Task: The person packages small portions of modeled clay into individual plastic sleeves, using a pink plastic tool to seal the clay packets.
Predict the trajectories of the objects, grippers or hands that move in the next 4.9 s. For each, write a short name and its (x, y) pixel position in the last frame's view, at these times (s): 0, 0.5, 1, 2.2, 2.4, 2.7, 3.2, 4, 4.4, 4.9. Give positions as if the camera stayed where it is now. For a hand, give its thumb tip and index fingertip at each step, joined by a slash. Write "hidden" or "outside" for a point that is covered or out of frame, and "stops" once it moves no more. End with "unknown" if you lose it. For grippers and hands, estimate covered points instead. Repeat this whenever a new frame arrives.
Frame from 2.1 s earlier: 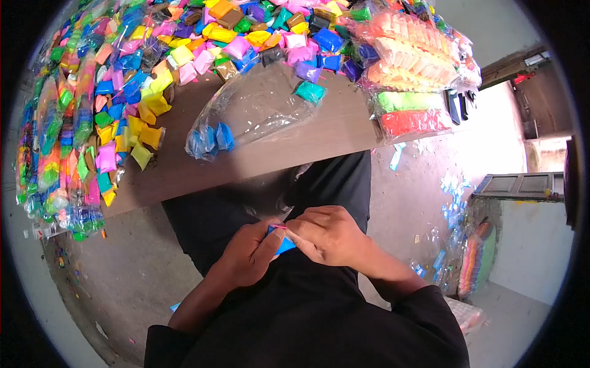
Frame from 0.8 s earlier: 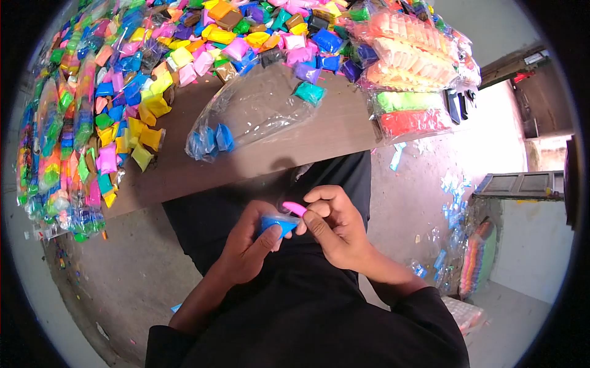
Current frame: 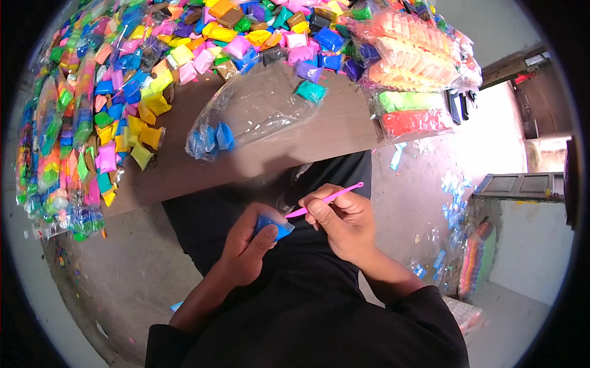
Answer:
blue clay packet in clear sleeve: (274, 228) (274, 231) (281, 241) (279, 252) (283, 258) (279, 256) (281, 257) stops
pink plastic modeling tool: (325, 200) (315, 207) (314, 228) (317, 247) (319, 245) (320, 241) (327, 236) (323, 252) (323, 252) (326, 245)
left hand: (273, 226)/(280, 224) (271, 227)/(279, 228) (274, 228)/(283, 234) (277, 243)/(286, 252) (281, 248)/(288, 258) (280, 249)/(282, 259) (283, 252)/(284, 256) (285, 245)/(286, 253) (283, 244)/(285, 254) (284, 248)/(284, 258)
right hand: (311, 205)/(305, 205) (300, 214)/(295, 215) (294, 227)/(292, 219) (296, 243)/(296, 234) (297, 237)/(299, 234) (298, 236)/(293, 231) (299, 237)/(295, 235) (302, 236)/(300, 232) stops

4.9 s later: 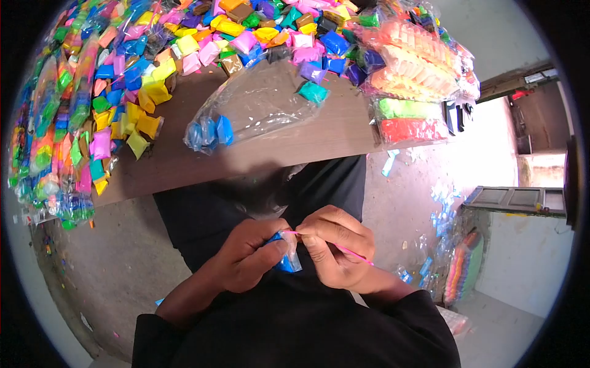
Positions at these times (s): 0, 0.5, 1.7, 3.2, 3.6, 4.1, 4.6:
blue clay packet in clear sleeve: (286, 253) (288, 257) (281, 249) (273, 235) (271, 230) (273, 225) (277, 229)
pink plastic modeling tool: (329, 244) (335, 235) (332, 250) (320, 228) (333, 218) (342, 226) (331, 227)
left hand: (286, 245)/(285, 256) (294, 248)/(285, 263) (278, 228)/(280, 247) (276, 220)/(272, 222) (274, 216)/(270, 216) (284, 226)/(272, 217) (279, 220)/(277, 217)
right hand: (304, 235)/(302, 228) (306, 237)/(301, 232) (303, 256)/(298, 252) (299, 238)/(291, 237) (316, 224)/(303, 221) (313, 225)/(311, 218) (304, 225)/(303, 219)

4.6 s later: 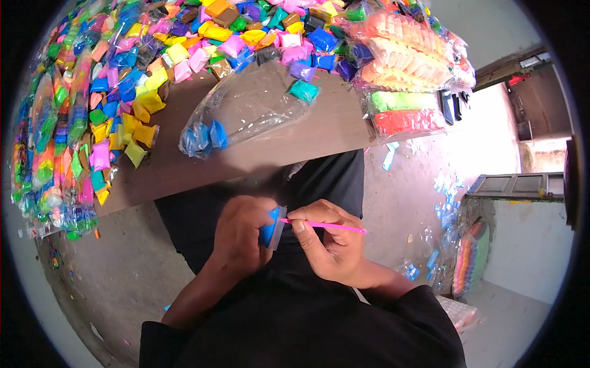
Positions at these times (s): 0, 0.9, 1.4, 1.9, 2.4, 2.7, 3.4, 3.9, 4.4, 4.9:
blue clay packet in clear sleeve: (271, 228) (275, 231) (275, 232) (273, 235) (277, 244) (277, 247) (273, 243) (275, 244) (273, 237) (269, 231)
pink plastic modeling tool: (323, 224) (322, 231) (324, 224) (315, 211) (312, 211) (317, 211) (314, 224) (317, 224) (318, 218) (297, 221)
left hand: (273, 220)/(269, 217) (278, 224)/(273, 221) (279, 227)/(274, 222) (277, 227)/(270, 213) (282, 233)/(270, 221) (280, 231)/(272, 224) (273, 216)/(262, 217) (274, 218)/(264, 219) (269, 215)/(260, 212) (260, 206)/(257, 198)
right hand: (296, 223)/(294, 217) (296, 227)/(294, 224) (298, 218)/(295, 211) (302, 218)/(291, 208) (307, 214)/(299, 217) (305, 222)/(298, 224) (294, 231)/(285, 228) (295, 227)/(287, 224) (295, 220)/(293, 212) (275, 224)/(277, 215)

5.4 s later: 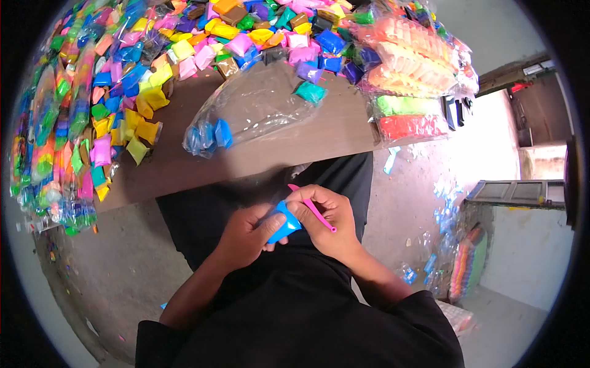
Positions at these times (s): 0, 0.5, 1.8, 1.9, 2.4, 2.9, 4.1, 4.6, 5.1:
blue clay packet in clear sleeve: (282, 224) (274, 206) (282, 208) (285, 208) (284, 215) (291, 236) (281, 161) stops
pink plastic modeling tool: (312, 207) (310, 228) (303, 197) (304, 195) (298, 189) (299, 193) (312, 168) (308, 165) (307, 164)
left hand: (281, 217)/(285, 222) (263, 204)/(265, 216) (281, 218)/(277, 203) (284, 219)/(279, 204) (283, 224)/(276, 216) (290, 237)/(287, 229) (286, 172)/(284, 147) (287, 169)/(281, 147) (286, 165)/(280, 143)
right hand: (291, 209)/(289, 204) (298, 221)/(294, 212) (290, 219)/(289, 204) (289, 217)/(291, 206) (283, 220)/(288, 207) (288, 208)/(290, 212) (309, 166)/(305, 159) (300, 161)/(301, 159) (299, 161)/(301, 160)

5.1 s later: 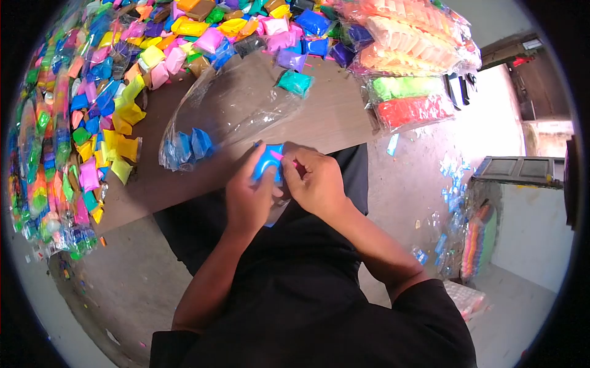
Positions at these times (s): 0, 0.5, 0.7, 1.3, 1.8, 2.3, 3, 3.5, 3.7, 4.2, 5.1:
pink plastic modeling tool: (297, 167) (293, 172) (294, 170) (294, 172) (296, 176) (295, 174) (296, 172) (296, 166) (295, 167) (293, 162) (287, 184)
left hand: (274, 169)/(266, 145) (272, 174)/(264, 148) (270, 177)/(264, 149) (270, 179)/(265, 149) (271, 180)/(265, 145) (268, 183)/(264, 146) (267, 183)/(264, 147) (270, 182)/(265, 148) (274, 173)/(259, 148) (271, 170)/(262, 152) (265, 182)/(267, 155)
right hand: (287, 165)/(290, 162) (286, 174)/(287, 171) (288, 171)/(288, 168) (286, 179)/(291, 177) (289, 180)/(288, 177) (289, 179)/(291, 176) (287, 178)/(289, 176) (288, 168)/(292, 167) (287, 166)/(292, 165) (284, 160)/(289, 158) (280, 188)/(286, 185)

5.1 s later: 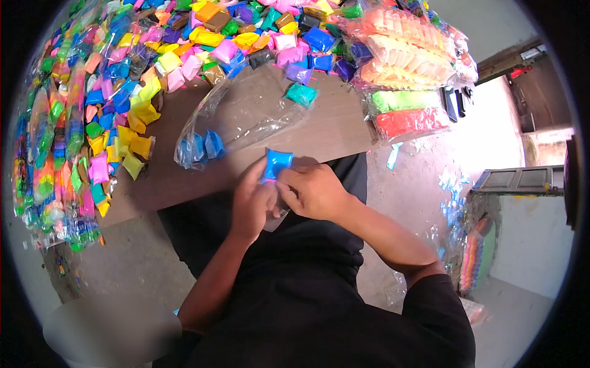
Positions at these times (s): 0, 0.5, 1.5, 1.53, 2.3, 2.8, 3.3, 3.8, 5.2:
blue clay packet in clear sleeve: (277, 167) (277, 168) (272, 171) (272, 172) (252, 239) (241, 261) (222, 241) (251, 241) (252, 186)
pink plastic modeling tool: (291, 187) (296, 186) (331, 120) (333, 119) stops
left hand: (271, 183)/(273, 159) (272, 184)/(274, 158) (265, 186)/(268, 162) (264, 188)/(268, 163) (246, 230)/(256, 226) (219, 239)/(241, 234) (198, 231)/(204, 230) (246, 269)/(234, 240) (245, 205)/(241, 202)
right hand: (285, 188)/(290, 186) (290, 185)/(293, 182) (331, 128)/(337, 110) (328, 133)/(336, 112) (260, 232)/(255, 219) (251, 242)/(245, 241) (235, 226)/(234, 227) (264, 222)/(260, 217) (265, 202)/(263, 186)

